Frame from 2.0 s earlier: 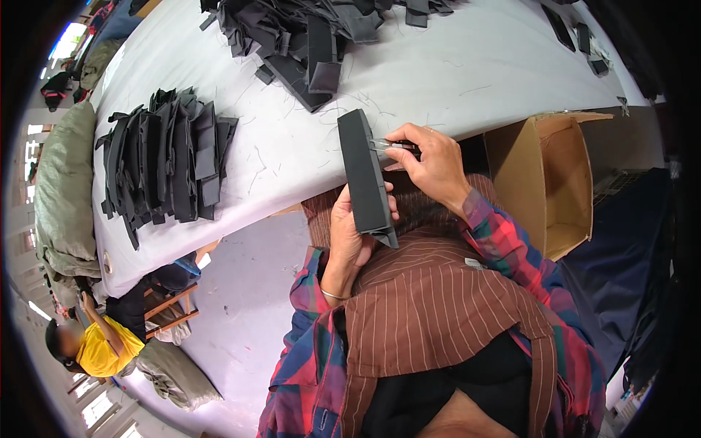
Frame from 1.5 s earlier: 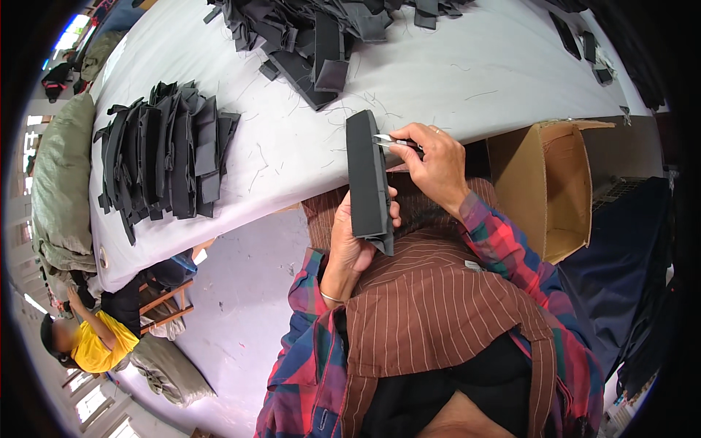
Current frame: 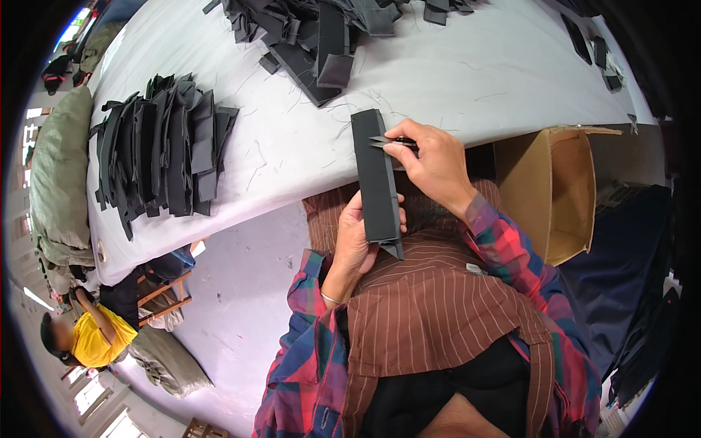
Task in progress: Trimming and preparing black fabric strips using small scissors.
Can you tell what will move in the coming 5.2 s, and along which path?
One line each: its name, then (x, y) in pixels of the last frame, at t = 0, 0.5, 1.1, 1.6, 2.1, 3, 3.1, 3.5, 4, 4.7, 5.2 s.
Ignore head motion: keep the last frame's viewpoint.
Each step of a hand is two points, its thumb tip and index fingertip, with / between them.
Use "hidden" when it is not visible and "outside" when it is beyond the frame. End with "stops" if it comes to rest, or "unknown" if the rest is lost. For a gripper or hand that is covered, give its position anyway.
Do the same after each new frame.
small black thread snips with yellow-green cord: (395, 142) (391, 133) (403, 196) (405, 184) (408, 218) (475, 62) (468, 79) (448, 124) (453, 122) (421, 122) (439, 120)
black fabric strip: (376, 180) (379, 180) (362, 167) (343, 142) (343, 156) (407, 143) (402, 144) (388, 138) (390, 133) (384, 112) (343, 122)
left hand: (391, 209)/(390, 194) (391, 207)/(390, 192) (382, 183)/(372, 168) (369, 167)/(345, 144) (372, 183)/(348, 154) (402, 164)/(386, 148) (395, 158)/(383, 143) (378, 144)/(371, 129) (383, 144)/(374, 127) (378, 149)/(362, 131) (343, 136)/(331, 128)
right hand: (391, 146)/(397, 141) (385, 138)/(389, 132) (394, 201)/(383, 186) (393, 210)/(395, 173) (402, 232)/(397, 200) (439, 66)/(434, 76) (447, 75)/(442, 65) (448, 134)/(445, 113) (448, 129)/(442, 121) (424, 130)/(427, 114) (426, 132)/(429, 100)

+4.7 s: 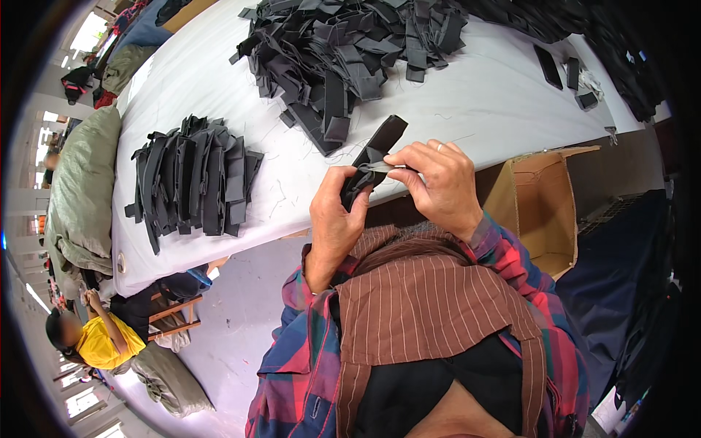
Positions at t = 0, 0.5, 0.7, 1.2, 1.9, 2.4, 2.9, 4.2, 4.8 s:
small black thread snips with yellow-green cord: (392, 168) (402, 166) (401, 175) (445, 183) (481, 218) (475, 194) (410, 216) (423, 203) (414, 134)
black fabric strip: (370, 161) (343, 168) (368, 193) (422, 248) (446, 236) (419, 180) (409, 147) (375, 149) (383, 171)
left hand: (367, 188)/(355, 175) (343, 179)/(334, 173) (355, 193)/(348, 185) (392, 246)/(397, 231) (416, 232)/(435, 217) (385, 178)/(411, 153) (406, 166)/(406, 144) (366, 148)/(362, 136) (387, 171)/(371, 155)
right hand: (394, 173)/(396, 162) (394, 174)/(395, 153) (392, 188)/(391, 168) (432, 181)/(424, 177) (471, 218)/(463, 221) (453, 204)/(450, 177) (421, 204)/(410, 203) (412, 206)/(408, 210) (405, 141)/(404, 124)

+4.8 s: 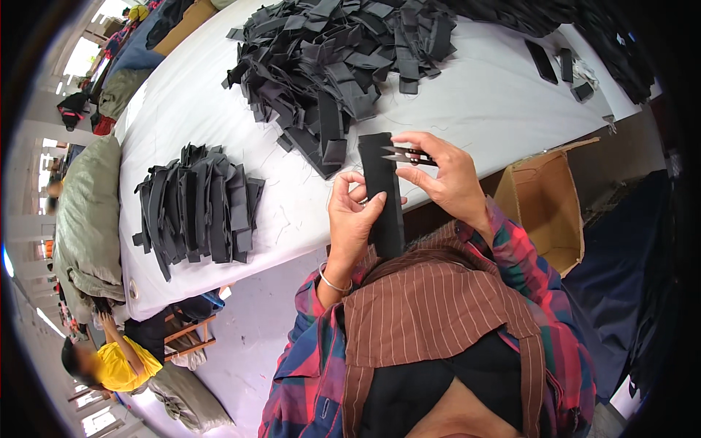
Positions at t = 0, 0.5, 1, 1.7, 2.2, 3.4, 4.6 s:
small black thread snips with yellow-green cord: (410, 155) (402, 151) (404, 160) (417, 174) (414, 174) hidden (397, 208)
black fabric strip: (382, 194) (384, 202) (383, 211) (380, 227) (378, 229) (372, 221) (375, 202)
left hand: (386, 194)/(369, 179) (385, 205)/(375, 169) (383, 213)/(378, 175) (372, 234)/(382, 194) (373, 234)/(381, 195) (365, 226)/(370, 187) (372, 202)/(374, 191)
right hand: (401, 163)/(399, 146) (399, 154)/(393, 141) (407, 162)/(405, 150) (416, 180)/(415, 170) (413, 181)/(413, 169) (410, 175)/(392, 166) (389, 221)/(383, 200)

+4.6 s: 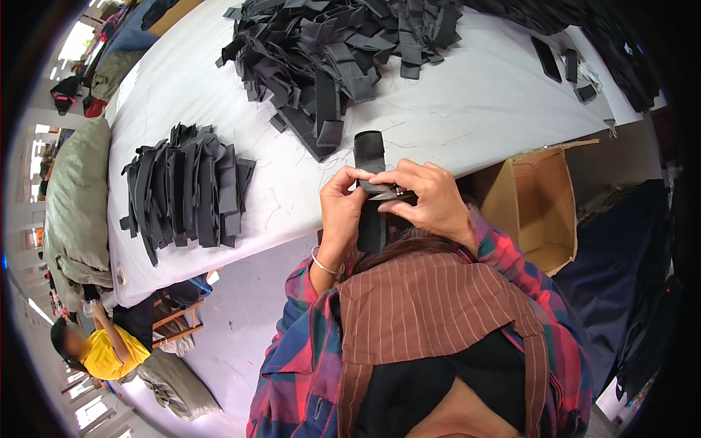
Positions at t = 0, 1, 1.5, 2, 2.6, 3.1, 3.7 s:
small black thread snips with yellow-green cord: (394, 194) (373, 176) (374, 176) (397, 176) (397, 178) (399, 205) (390, 200)
black fabric strip: (371, 186) (367, 183) (369, 185) (358, 186) (356, 198) (346, 186) (343, 184)
left hand: (368, 187)/(371, 175) (369, 190)/(352, 149) (371, 193)/(354, 150) (346, 189)/(349, 158) (355, 191)/(343, 167) (349, 196)/(324, 170) (365, 204)/(329, 177)
right hand: (386, 207)/(381, 184) (380, 180)/(374, 170) (381, 180)/(376, 172) (392, 181)/(394, 171) (391, 184)/(390, 173) (403, 212)/(399, 199) (401, 204)/(405, 201)

